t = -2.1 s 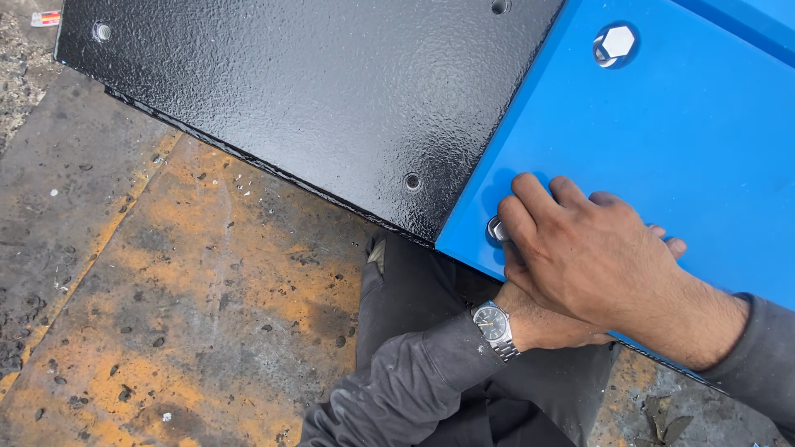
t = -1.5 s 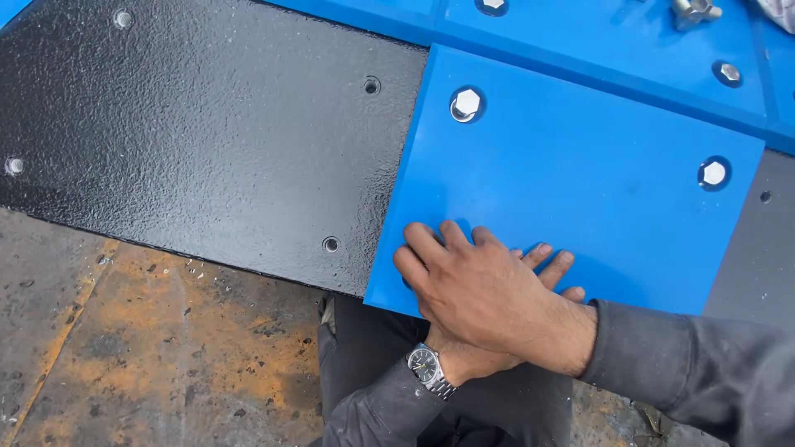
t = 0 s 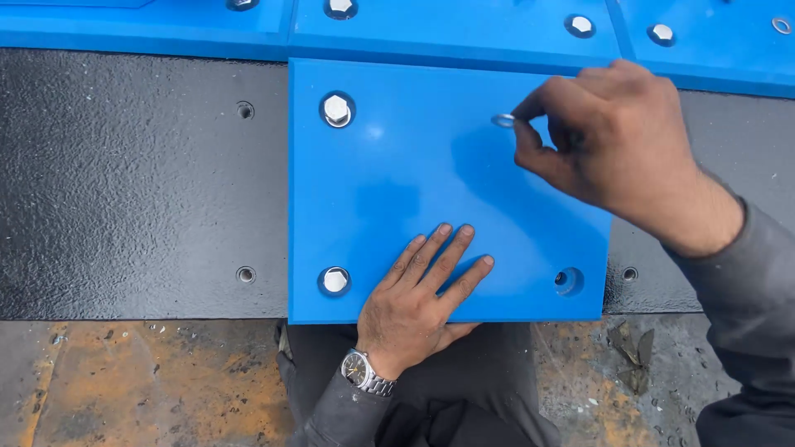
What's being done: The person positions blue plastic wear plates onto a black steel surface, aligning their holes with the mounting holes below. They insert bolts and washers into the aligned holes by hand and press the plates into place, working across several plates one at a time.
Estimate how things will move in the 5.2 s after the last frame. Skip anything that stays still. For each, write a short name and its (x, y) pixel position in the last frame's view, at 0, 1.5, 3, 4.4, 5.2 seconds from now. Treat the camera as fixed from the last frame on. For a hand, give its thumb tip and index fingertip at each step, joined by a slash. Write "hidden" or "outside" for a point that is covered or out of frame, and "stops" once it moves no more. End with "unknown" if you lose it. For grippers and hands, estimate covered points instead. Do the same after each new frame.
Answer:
flat metal washer: (504, 120) (554, 283) hidden hidden hidden
silver hex bolt: hidden hidden (548, 289) (560, 293) (588, 301)
left hand: (478, 333)/(495, 262) (476, 327)/(478, 264) (461, 338)/(474, 272) (473, 346)/(482, 275) (498, 359)/(510, 292)
right hand: (519, 123)/(536, 109) (561, 310)/(563, 280) (539, 311)/(570, 298) (554, 312)/(580, 303) (586, 274)/(607, 290)

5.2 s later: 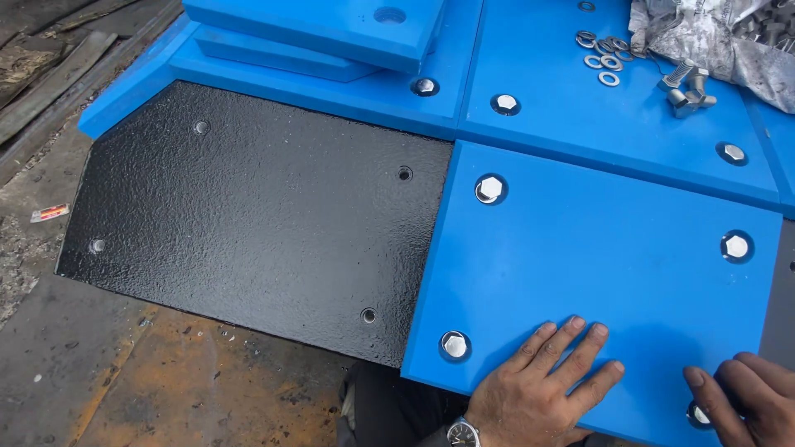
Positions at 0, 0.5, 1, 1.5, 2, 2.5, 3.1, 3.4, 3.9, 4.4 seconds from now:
blue plastic plate with a cut corner: (320, 22) (320, 22) outside outside outside (270, 52) (385, 263) (286, 304) (305, 253) (331, 218)
left hand: (599, 444)/(616, 371) (577, 416)/(579, 376) unknown
right hand: (684, 372)/(711, 394) (428, 145)/(445, 126) (300, 66)/(328, 19) (293, 64)/(323, 4) (213, 109)/(231, 46) (136, 178)/(141, 111) outside/(524, 442) unknown

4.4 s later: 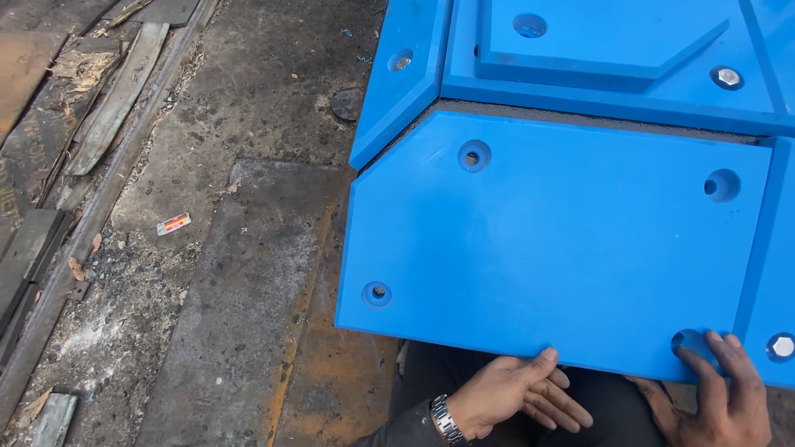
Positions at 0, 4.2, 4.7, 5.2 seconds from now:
blue plastic plate with a cut corner: (553, 242) (499, 249) stops
right hand: (643, 382)/(689, 357) (737, 188)/(752, 178) outside outside

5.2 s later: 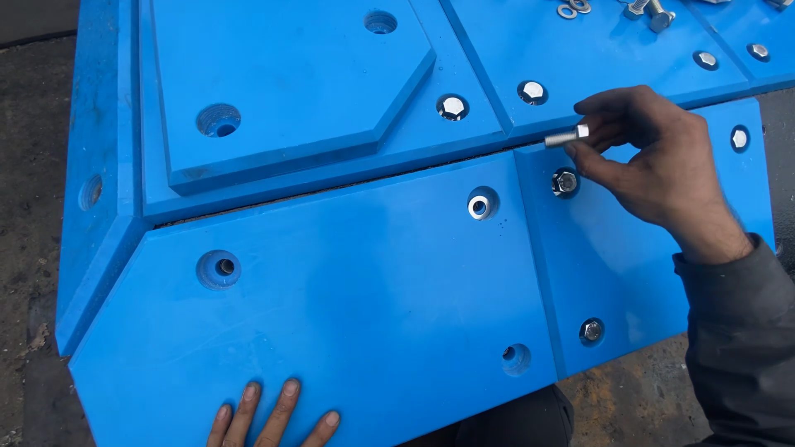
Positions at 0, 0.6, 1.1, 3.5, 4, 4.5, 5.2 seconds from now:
silver hex bolt: (566, 135) (468, 206) (466, 199) (472, 195) stops
flat metal washer: hidden hidden hidden (570, 15) (558, 14) (456, 86) (207, 263)
silver hex bolt: hidden hidden hidden outside hidden hidden (236, 229)
right hand: (575, 150)/(585, 111) (487, 228)/(474, 202) (466, 204)/(497, 202) outside (569, 3)/outside unknown

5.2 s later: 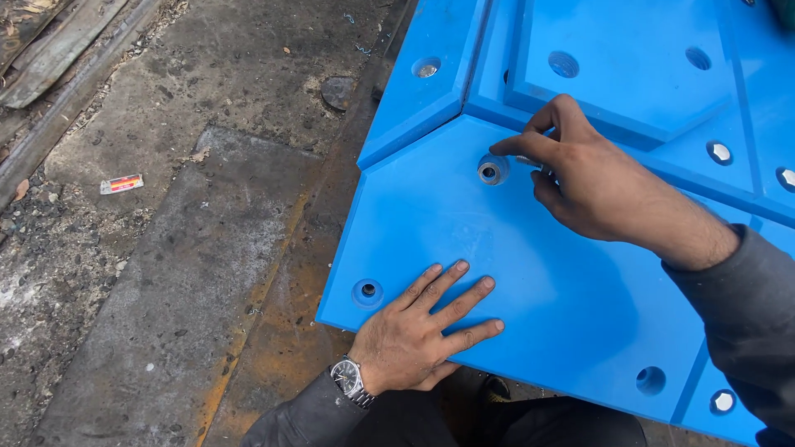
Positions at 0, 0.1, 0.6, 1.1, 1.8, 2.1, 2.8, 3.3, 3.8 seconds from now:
silver hex bolt: (532, 161) (514, 165) (494, 169) (492, 173) (496, 167) (495, 172) (487, 166) (481, 161) hidden
left hand: (460, 381)/(504, 329) (463, 381)/(505, 330) (462, 380)/(506, 330) (460, 381)/(508, 331) (463, 379)/(511, 332) (465, 378)/(511, 333) (474, 370)/(506, 327) (466, 376)/(498, 330) (450, 372)/(484, 328)
right hand: (536, 182)/(510, 150) (526, 181)/(504, 148) (493, 186)/(505, 165) (508, 191)/(499, 171) (495, 176)/(522, 161) (507, 182)/(511, 156) (481, 173)/(508, 162) (476, 160)/(514, 160) (459, 160)/(497, 171)

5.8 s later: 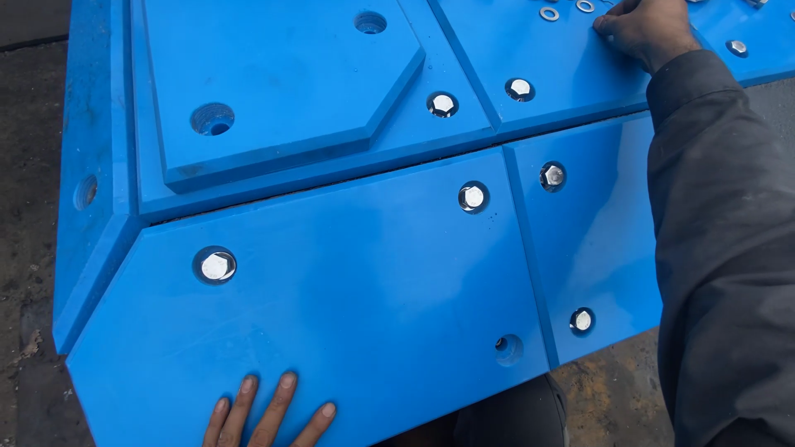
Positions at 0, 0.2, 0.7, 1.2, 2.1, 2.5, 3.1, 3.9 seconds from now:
flat metal washer: (585, 6) (585, 6) (555, 169) (521, 347) (514, 329) stops
silver hex bolt: hidden hidden hidden hidden (506, 395) hidden hidden (589, 380)
left hand: outside/(328, 408) outside/(331, 400) outside/(325, 414) outside/(338, 409) outside/(343, 408) outside/(353, 408) (363, 408)/(364, 352) outside/(353, 400)
right hand: (596, 24)/(606, 19) (591, 17)/(598, 8) (592, 48)/(608, 47) (523, 358)/(532, 349) (516, 397)/(525, 377) (516, 395)/(528, 386) (552, 383)/(555, 382) (595, 393)/(603, 371)

